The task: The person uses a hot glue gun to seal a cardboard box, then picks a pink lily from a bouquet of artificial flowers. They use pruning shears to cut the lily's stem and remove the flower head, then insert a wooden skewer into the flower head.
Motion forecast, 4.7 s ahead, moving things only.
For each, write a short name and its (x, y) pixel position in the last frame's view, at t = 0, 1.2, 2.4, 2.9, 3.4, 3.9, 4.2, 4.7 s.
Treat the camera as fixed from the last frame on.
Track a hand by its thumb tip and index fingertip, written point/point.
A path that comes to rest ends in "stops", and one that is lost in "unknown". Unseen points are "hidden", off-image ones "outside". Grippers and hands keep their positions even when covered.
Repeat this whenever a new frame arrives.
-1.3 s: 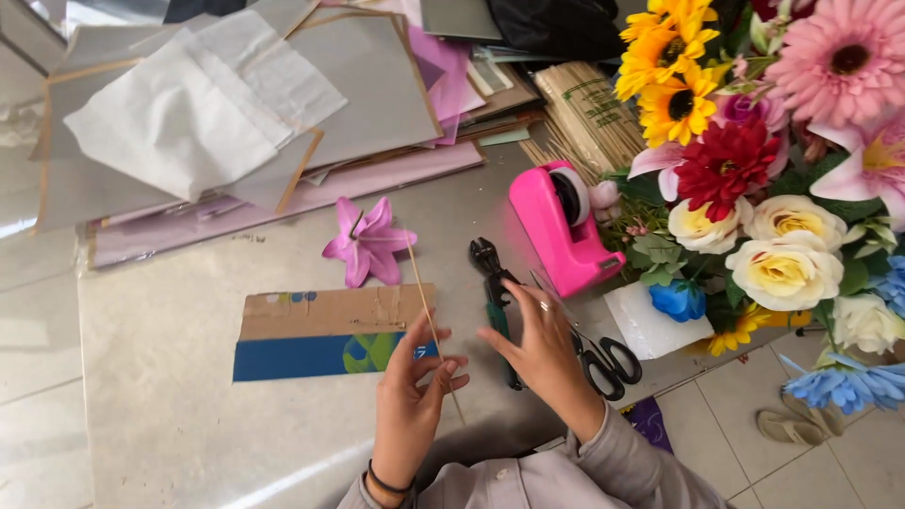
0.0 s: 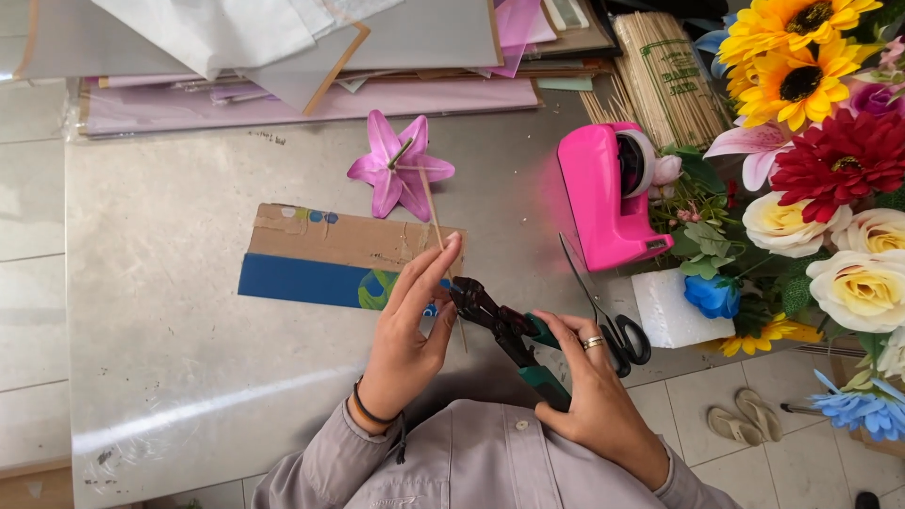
pink artificial lily: (397, 167) (397, 167) (397, 167) (406, 158) (510, 251) (588, 273) (516, 261) (437, 250)
green-handled pruning shears: (512, 334) (529, 337) (596, 377) stops
long wooden skewer: (443, 254) (448, 230) (585, 273) (597, 292) (524, 357) (494, 319) (481, 330) (459, 347)
left hand: (447, 302)/(458, 248) (467, 296)/(479, 240) (469, 256)/(465, 235) (410, 159)/(418, 183) (513, 261)/(515, 252) (501, 275)/(493, 225) (490, 294)/(483, 305) (455, 312)/(457, 311)
right hand: (540, 405)/(536, 314) (538, 398)/(549, 339) (608, 280)/(607, 274) (587, 283)/(578, 267) (528, 296)/(521, 305) (521, 281)/(512, 273) (512, 288)/(511, 269) (593, 252)/(652, 215)

